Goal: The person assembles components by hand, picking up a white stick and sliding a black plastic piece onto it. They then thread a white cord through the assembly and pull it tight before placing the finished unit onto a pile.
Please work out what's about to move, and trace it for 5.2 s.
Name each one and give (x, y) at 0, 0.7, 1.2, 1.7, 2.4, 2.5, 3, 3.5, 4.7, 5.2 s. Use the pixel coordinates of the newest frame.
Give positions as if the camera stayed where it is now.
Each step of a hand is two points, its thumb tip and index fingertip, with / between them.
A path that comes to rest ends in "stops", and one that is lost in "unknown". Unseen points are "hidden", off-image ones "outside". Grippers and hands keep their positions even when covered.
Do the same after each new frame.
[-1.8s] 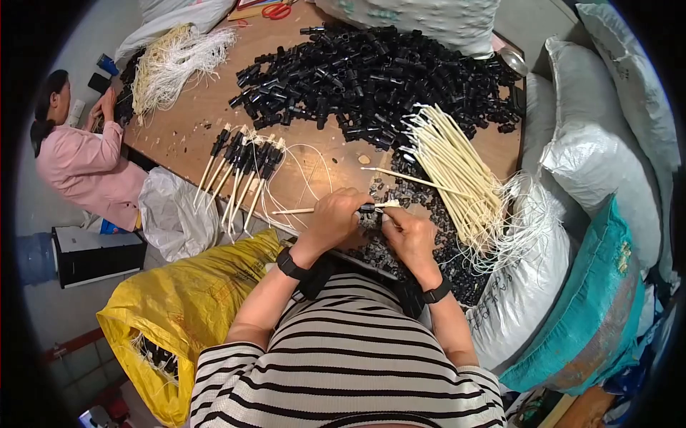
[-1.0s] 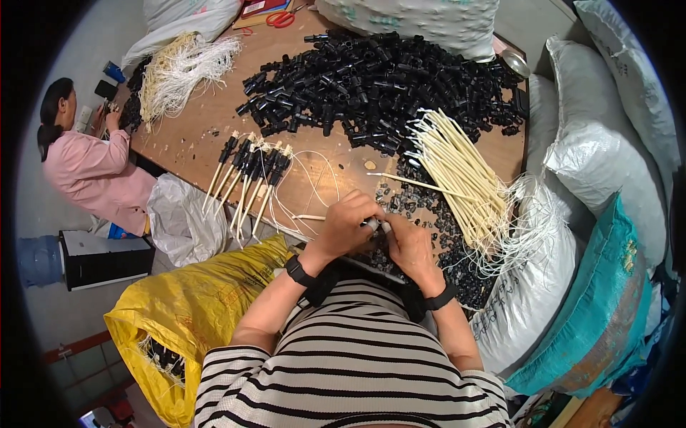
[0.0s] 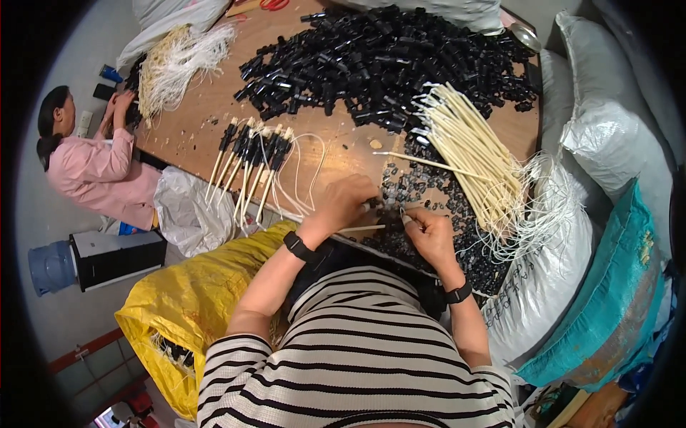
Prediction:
cream stick with white cord: (375, 227) (374, 217) (368, 209) (369, 212) (378, 201) (375, 200) (363, 203) (352, 214) (278, 189) (278, 189)
black plastic sleeve: (394, 224) (392, 215) (392, 202) (392, 206) (395, 202) (394, 198) (394, 207) (386, 207) (287, 161) (287, 161)
cream stick with white cord: (431, 164) (431, 164) (431, 164) (431, 164) (431, 164) (431, 164) (431, 164) (431, 164) (444, 157) (398, 172)
left hand: (363, 201)/(375, 195) (360, 182)/(362, 173) (386, 196)/(395, 189) (391, 201)/(398, 195) (383, 201)/(397, 192) (388, 200)/(397, 190) (392, 209)/(404, 197) (383, 214)/(391, 205) (364, 143)/(362, 126) (351, 157)/(359, 136)
right hand: (407, 223)/(405, 215) (405, 212)/(405, 206) (401, 204)/(401, 202) (399, 206)/(399, 208) (404, 200)/(406, 197) (401, 202)/(403, 197) (411, 206)/(409, 198) (399, 216)/(398, 200) (456, 179)/(460, 173) (426, 196)/(425, 191)

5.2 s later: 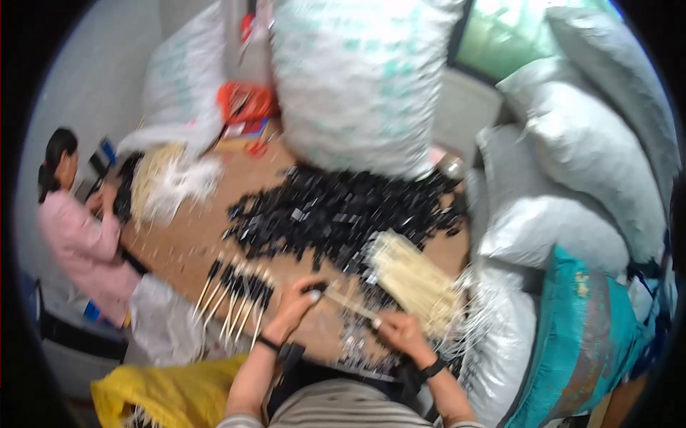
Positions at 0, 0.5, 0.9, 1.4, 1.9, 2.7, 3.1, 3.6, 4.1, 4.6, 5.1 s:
cream stick with white cord: (354, 306) (361, 308) (354, 335) (324, 319) (323, 326) (328, 337) (335, 343) (339, 334) (336, 332) (329, 333) (310, 332)
black plastic sleeve: (316, 288) (319, 292) (357, 332) (332, 310) (342, 323) (345, 340) (353, 342) (355, 331) (353, 328) (352, 330) (345, 328)
left hand: (315, 296)/(321, 280) (321, 302)/(330, 289) (350, 331)/(358, 320) (339, 319)/(338, 312) (329, 328)/(342, 316) (341, 335)/(346, 332) (322, 316)/(324, 308) (349, 321)/(358, 306) (348, 327)/(352, 317) (346, 336)/(357, 324) (338, 332)/(342, 322)
right hand: (378, 322)/(377, 318) (381, 325)/(379, 317) (363, 328)/(365, 319) (348, 338)/(353, 327) (363, 330)/(361, 320) (352, 342)/(347, 329) (365, 337)/(362, 333) (363, 330)/(362, 329) (360, 328)/(357, 325) (372, 331)/(367, 322) (352, 331)/(352, 324)

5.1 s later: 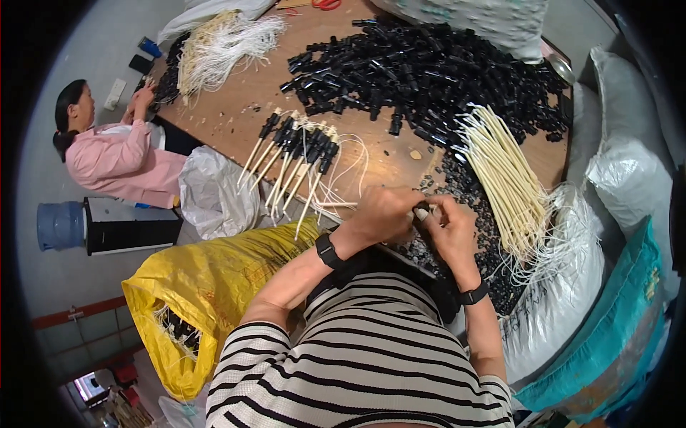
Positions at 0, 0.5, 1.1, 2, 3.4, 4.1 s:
cream stick with white cord: (377, 207) (318, 170) (321, 182) stops
black plastic sleeve: (418, 209) (330, 146) (328, 158) stops
cream stick with white cord: hidden hidden (471, 194) (426, 212) (395, 207) (387, 203)
black plastic sleeve: (396, 123) (396, 123) (393, 152) (427, 210) (413, 206) (410, 205)
left hand: (409, 212)/(417, 200) (362, 152)/(368, 126) (388, 160)/(397, 145) (417, 215)/(437, 205) (403, 211)/(416, 199) (398, 208)/(412, 199)
right hand: (425, 214)/(427, 205) (441, 212)/(447, 199) (474, 209)/(477, 206) (450, 213)/(457, 210) (428, 223)/(428, 215) (433, 222)/(432, 209)

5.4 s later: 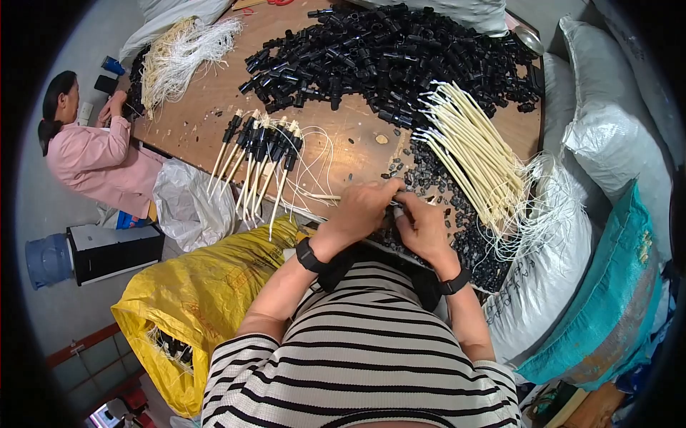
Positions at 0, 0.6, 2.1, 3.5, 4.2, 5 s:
cream stick with white cord: (370, 199) (377, 198) (370, 206) (374, 185) (342, 190) (283, 182)
black plastic sleeve: (393, 201) (385, 198) (398, 206) (397, 196) (379, 187) (293, 155)
left hand: (381, 207)/(393, 194) (380, 196)/(383, 184) (354, 161)/(372, 146) (390, 193)/(400, 180) (362, 181)/(370, 172) (384, 138)/(393, 123)
right hand: (401, 210)/(398, 196) (402, 207)/(397, 195) (411, 201)/(409, 201) (410, 200)/(402, 190) (391, 187)/(398, 170) (466, 197)/(471, 193)

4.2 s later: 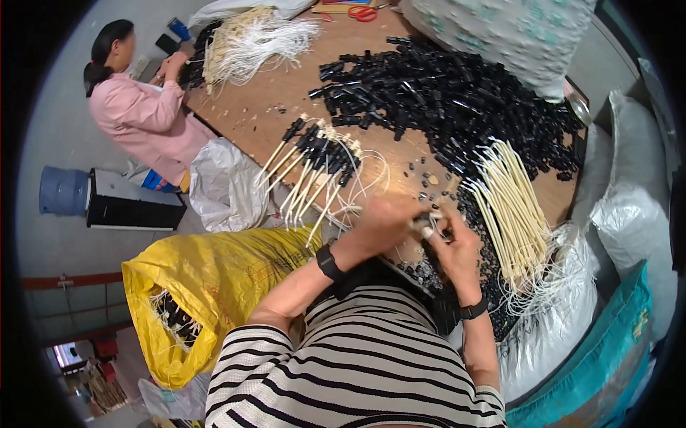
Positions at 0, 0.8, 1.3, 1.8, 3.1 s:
cream stick with white cord: (388, 216) (336, 196) stops
black plastic sleeve: (420, 221) (347, 171) stops
cream stick with white cord: hidden (480, 219) (445, 212) (437, 217) (406, 229)
black plastic sleeve: hidden (440, 174) (415, 189) (412, 190) (422, 218)
left hand: (407, 213)/(417, 206) (432, 175)/(444, 164) (405, 193)/(420, 182) (398, 191)/(415, 182) (422, 224)/(428, 217)
right hand: (433, 225)/(442, 210) (494, 247)/(499, 245) (466, 244)/(463, 228) (456, 250)/(455, 237) (435, 240)/(437, 229)

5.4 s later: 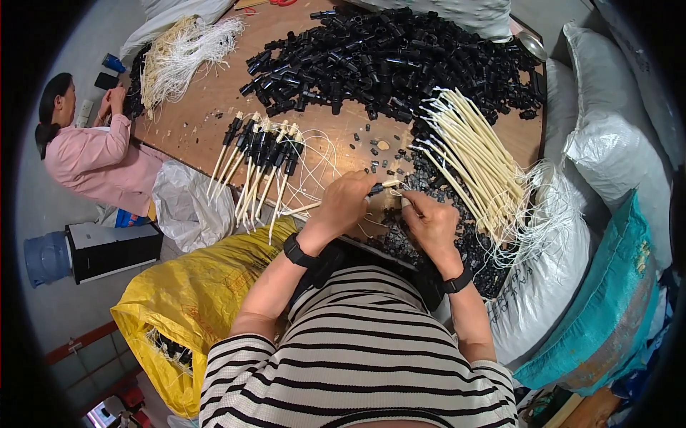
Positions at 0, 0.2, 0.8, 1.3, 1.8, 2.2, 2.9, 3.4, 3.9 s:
cream stick with white cord: (345, 197) (344, 200) (346, 200) (347, 201) (350, 202) (350, 208) (351, 208) (352, 206) (372, 199)
black plastic sleeve: (374, 189) (379, 194) (382, 199) (386, 200) (385, 200) (384, 209) (382, 209) (381, 214) (401, 203)
left hand: (362, 196)/(375, 180) (365, 201)/(381, 188) (367, 204)/(383, 193) (370, 205)/(386, 194) (371, 207)/(390, 183) (372, 215)/(397, 191) (369, 214)/(394, 191) (378, 204)/(385, 203) (353, 142)/(359, 136)
right hand: (406, 203)/(405, 193) (403, 209)/(400, 196) (402, 214)/(395, 203) (401, 211)/(396, 189) (406, 213)/(402, 197) (400, 220)/(393, 203) (397, 219)/(393, 198) (397, 216)/(390, 202) (416, 202)/(412, 198)

